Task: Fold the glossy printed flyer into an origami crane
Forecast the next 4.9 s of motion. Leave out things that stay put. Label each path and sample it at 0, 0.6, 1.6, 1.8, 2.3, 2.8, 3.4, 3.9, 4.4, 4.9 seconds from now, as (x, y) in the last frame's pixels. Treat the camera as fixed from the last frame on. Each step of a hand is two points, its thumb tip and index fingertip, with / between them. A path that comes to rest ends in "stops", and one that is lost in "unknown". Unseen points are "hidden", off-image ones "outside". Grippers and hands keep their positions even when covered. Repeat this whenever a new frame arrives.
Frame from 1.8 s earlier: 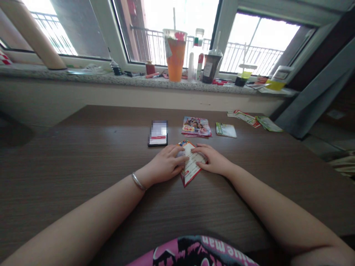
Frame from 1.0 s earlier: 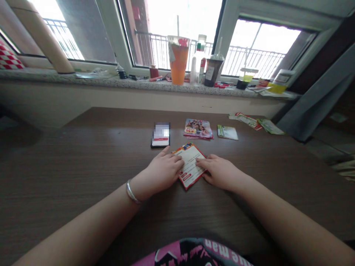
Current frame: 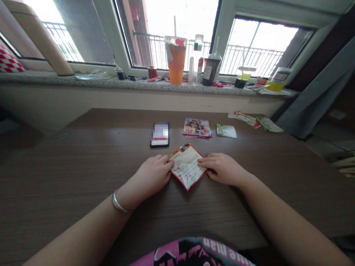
glossy printed flyer: (187, 166) (187, 157) (187, 159) (187, 160) (187, 158) (186, 157) (185, 160) (184, 158) stops
left hand: (171, 171)/(174, 167) (170, 165)/(167, 167) (170, 163)/(166, 163) (168, 163)/(166, 163) (173, 163)/(172, 162) (170, 164)/(173, 165) (176, 172)/(179, 173) (177, 177)/(179, 174) (184, 183)/(178, 177) (185, 183)/(188, 178)
right hand: (208, 172)/(197, 167) (206, 165)/(205, 168) (200, 166)/(204, 161) (203, 165)/(205, 163) (204, 163)/(200, 158) (203, 165)/(200, 167) (199, 170)/(197, 173) (199, 169)/(197, 171) (197, 169)/(196, 171) (196, 173)/(194, 175)

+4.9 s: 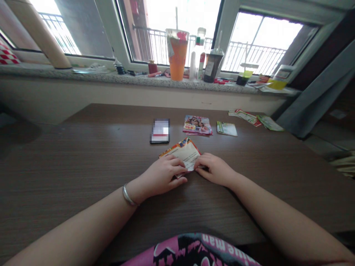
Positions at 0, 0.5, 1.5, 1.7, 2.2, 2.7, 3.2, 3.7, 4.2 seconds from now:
left hand: (187, 180)/(189, 174) (185, 170)/(186, 175) (177, 164)/(174, 168) (177, 164)/(174, 167) (176, 165)/(174, 167) (175, 164)/(172, 166) (175, 165)/(172, 167) (179, 167)/(183, 167) (180, 175)/(187, 163)
right hand: (197, 170)/(196, 171) (198, 173)/(197, 174) (198, 169)/(195, 167) (199, 168)/(193, 168) (196, 172)/(192, 170) (195, 169)/(190, 168) (195, 168)/(189, 167) (196, 165)/(191, 163) (197, 164)/(194, 163)

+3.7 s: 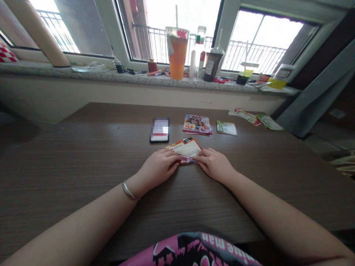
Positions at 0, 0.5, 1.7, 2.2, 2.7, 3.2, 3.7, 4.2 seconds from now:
left hand: (179, 164)/(184, 164) (181, 172)/(188, 160) (183, 172)/(187, 159) (183, 172)/(186, 158) (184, 174)/(189, 160) (185, 177)/(189, 160) (185, 177)/(189, 161) (185, 178)/(191, 163)

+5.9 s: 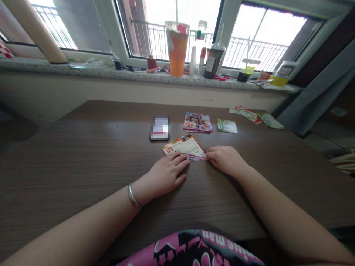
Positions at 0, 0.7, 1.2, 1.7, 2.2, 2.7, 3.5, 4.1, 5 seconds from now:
glossy printed flyer: (186, 148) (186, 148) (187, 147) (186, 147) (187, 148) (188, 148) (189, 149) (193, 152) (189, 166)
left hand: (187, 176)/(191, 163) (186, 176)/(190, 163) (187, 176)/(192, 162) (189, 172)/(193, 162) (183, 171)/(189, 163) (172, 168)/(186, 162) (171, 167)/(176, 168) (182, 174)/(187, 160) (179, 166)/(184, 155)
right hand: (209, 158)/(207, 162) (216, 156)/(214, 161) (202, 162)/(194, 161) (199, 165)/(192, 163) (200, 165)/(194, 164) (201, 164)/(195, 163) (203, 165)/(197, 164) (204, 158)/(197, 157) (200, 179)/(190, 166)

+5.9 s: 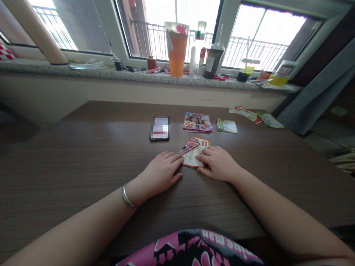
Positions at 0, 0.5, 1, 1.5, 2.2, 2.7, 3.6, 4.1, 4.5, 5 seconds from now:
glossy printed flyer: (195, 152) (199, 155) (201, 155) (202, 155) (202, 154) stops
left hand: (182, 174)/(186, 159) (182, 177)/(190, 162) (181, 177)/(191, 159) (181, 177)/(192, 159) (185, 179)/(192, 162) (184, 180)/(194, 162) (184, 180)/(195, 163) (185, 179)/(193, 163) stops
right hand: (197, 169)/(197, 161) (199, 167)/(201, 169) (203, 157)/(202, 160) (203, 154)/(203, 155) (202, 153)/(206, 155) (205, 151)/(209, 154) (194, 159)/(196, 161) stops

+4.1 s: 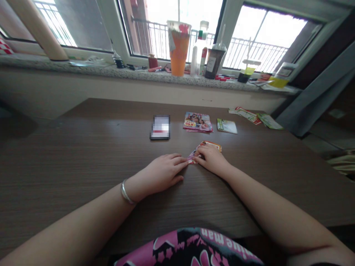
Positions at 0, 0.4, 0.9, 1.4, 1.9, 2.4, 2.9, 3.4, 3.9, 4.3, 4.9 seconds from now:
glossy printed flyer: (202, 151) (202, 151) (201, 151) (201, 151) (201, 151) (201, 152) (194, 149) stops
left hand: (184, 178)/(192, 163) (184, 177)/(191, 164) (184, 176)/(189, 163) (181, 174)/(186, 165) (180, 171)/(184, 168) (181, 172)/(188, 163) (183, 179)/(190, 162) stops
right hand: (193, 157)/(197, 159) (193, 158)/(196, 159) (192, 158)/(196, 158) (193, 158)/(197, 158) (193, 158)/(198, 159) (193, 159)/(197, 159) (194, 157)/(193, 156) (193, 163)/(188, 164) (192, 165)/(188, 164) (192, 164)/(190, 164) (200, 158)/(200, 159)

